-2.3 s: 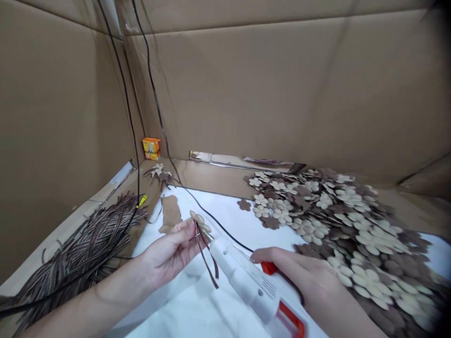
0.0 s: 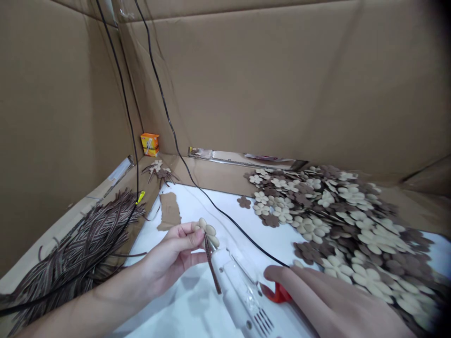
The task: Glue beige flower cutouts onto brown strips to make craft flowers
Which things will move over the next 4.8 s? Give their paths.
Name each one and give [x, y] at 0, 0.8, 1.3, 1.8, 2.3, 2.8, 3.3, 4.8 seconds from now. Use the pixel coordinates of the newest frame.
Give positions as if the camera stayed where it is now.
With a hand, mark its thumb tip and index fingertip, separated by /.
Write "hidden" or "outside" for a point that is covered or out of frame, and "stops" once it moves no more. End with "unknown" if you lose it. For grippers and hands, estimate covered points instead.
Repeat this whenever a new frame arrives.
beige and brown flower with strips: [209, 234] [186, 208] [177, 195] [184, 206] [198, 213] [201, 219] [193, 208] [200, 221]
white hot glue gun: hidden hidden [244, 256] [242, 257] [240, 294] stops
left hand: [206, 231]/[207, 239] [189, 207]/[185, 205] [175, 194]/[179, 196] [185, 202]/[189, 209] [191, 208]/[204, 215] [197, 216]/[210, 222] [189, 204]/[200, 206] [198, 219]/[199, 217]

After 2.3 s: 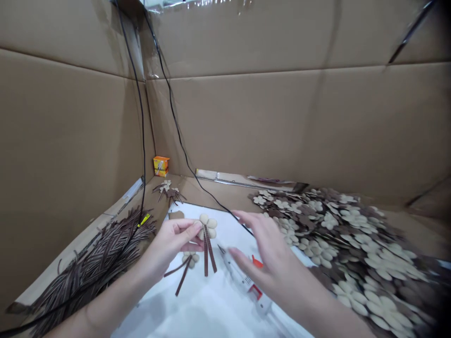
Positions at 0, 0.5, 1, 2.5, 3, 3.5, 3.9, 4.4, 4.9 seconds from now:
beige and brown flower with strips: [208, 227] [211, 233] [203, 223] [210, 236] [208, 235] [209, 237] [208, 238] [210, 242] [208, 237]
left hand: [203, 223]/[213, 230] [208, 229]/[219, 236] [201, 219]/[209, 222] [208, 233]/[208, 232] [208, 231]/[206, 230] [210, 233]/[209, 236] [211, 232]/[208, 237] [212, 239]/[205, 249] [209, 233]/[201, 245]
right hand: [235, 244]/[233, 216] [257, 227]/[252, 250] [321, 211]/[320, 229] [206, 259]/[217, 269] [210, 255]/[219, 268] [214, 245]/[215, 250] [206, 245]/[210, 257] [208, 255]/[209, 263] [210, 257]/[217, 267]

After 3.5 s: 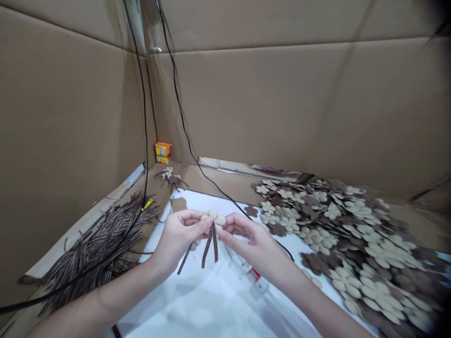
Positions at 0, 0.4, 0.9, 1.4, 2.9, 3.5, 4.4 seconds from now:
beige and brown flower with strips: [213, 222] [212, 223] [214, 227] [211, 222] [216, 228] [223, 237] [220, 235]
left hand: [215, 218]/[213, 221] [215, 217]/[212, 223] [216, 224]/[208, 233] [213, 218]/[204, 229] [212, 214]/[214, 237] [205, 223]/[177, 244] [206, 222]/[203, 244]
right hand: [218, 230]/[219, 234] [211, 230]/[214, 241] [212, 239]/[213, 247] [214, 241]/[220, 251] [221, 224]/[220, 231] [224, 230]/[235, 249] [223, 230]/[233, 247]

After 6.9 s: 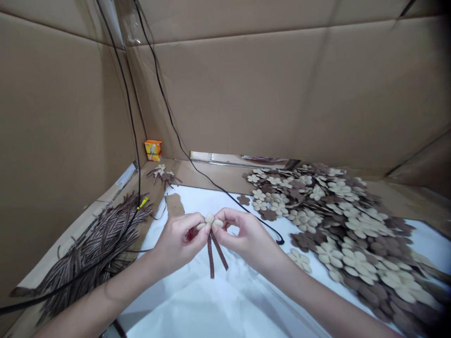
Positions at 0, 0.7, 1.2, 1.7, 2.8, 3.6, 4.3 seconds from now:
beige and brown flower with strips: [210, 224] [202, 208] [164, 190] [187, 217] [220, 226] [218, 220] [211, 220]
left hand: [207, 226]/[193, 239] [200, 205]/[193, 223] [171, 192]/[170, 211] [187, 232]/[189, 243] [221, 235]/[228, 242] [215, 271]/[215, 263] [217, 227]/[214, 236]

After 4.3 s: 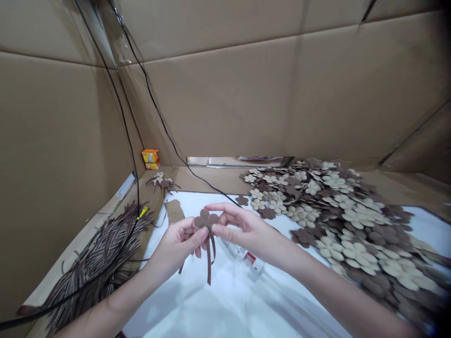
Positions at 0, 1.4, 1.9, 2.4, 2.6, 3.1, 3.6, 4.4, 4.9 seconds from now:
beige and brown flower with strips: [206, 223] [207, 226] [206, 226] [203, 220] [205, 219] [187, 218] [177, 212] [189, 206] [217, 217]
left hand: [212, 228]/[211, 238] [207, 227]/[207, 235] [214, 223]/[201, 233] [211, 216]/[204, 225] [209, 213]/[204, 226] [190, 213]/[188, 222] [180, 206]/[180, 215] [196, 207]/[195, 203] [228, 218]/[214, 220]
right hand: [212, 223]/[205, 209] [211, 230]/[206, 211] [212, 232]/[208, 209] [210, 236]/[207, 214] [204, 236]/[201, 215] [198, 231]/[191, 218] [199, 241]/[193, 254] [237, 252]/[224, 233] [222, 227]/[224, 237]

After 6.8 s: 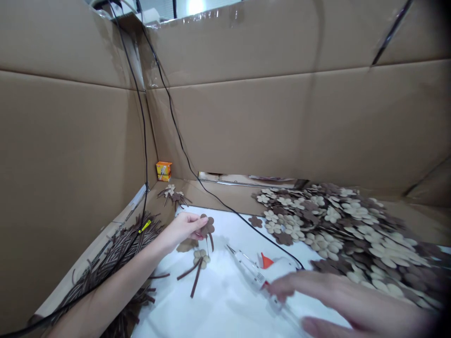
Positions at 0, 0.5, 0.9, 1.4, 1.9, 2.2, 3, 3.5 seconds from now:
beige and brown flower with strips: [206, 225] [202, 228] [198, 231] [180, 240] [177, 247] [177, 245] [156, 224] [163, 224]
beige and brown flower with strips: [202, 258] [202, 258] [202, 258] [202, 258] [203, 265] [202, 269] [205, 287] [204, 287]
left hand: [212, 219]/[209, 232] [207, 226]/[207, 229] [202, 231]/[203, 232] [185, 240]/[185, 241] [184, 243]/[181, 250] [182, 244]/[183, 248] [163, 213]/[158, 231] [171, 220]/[166, 230]

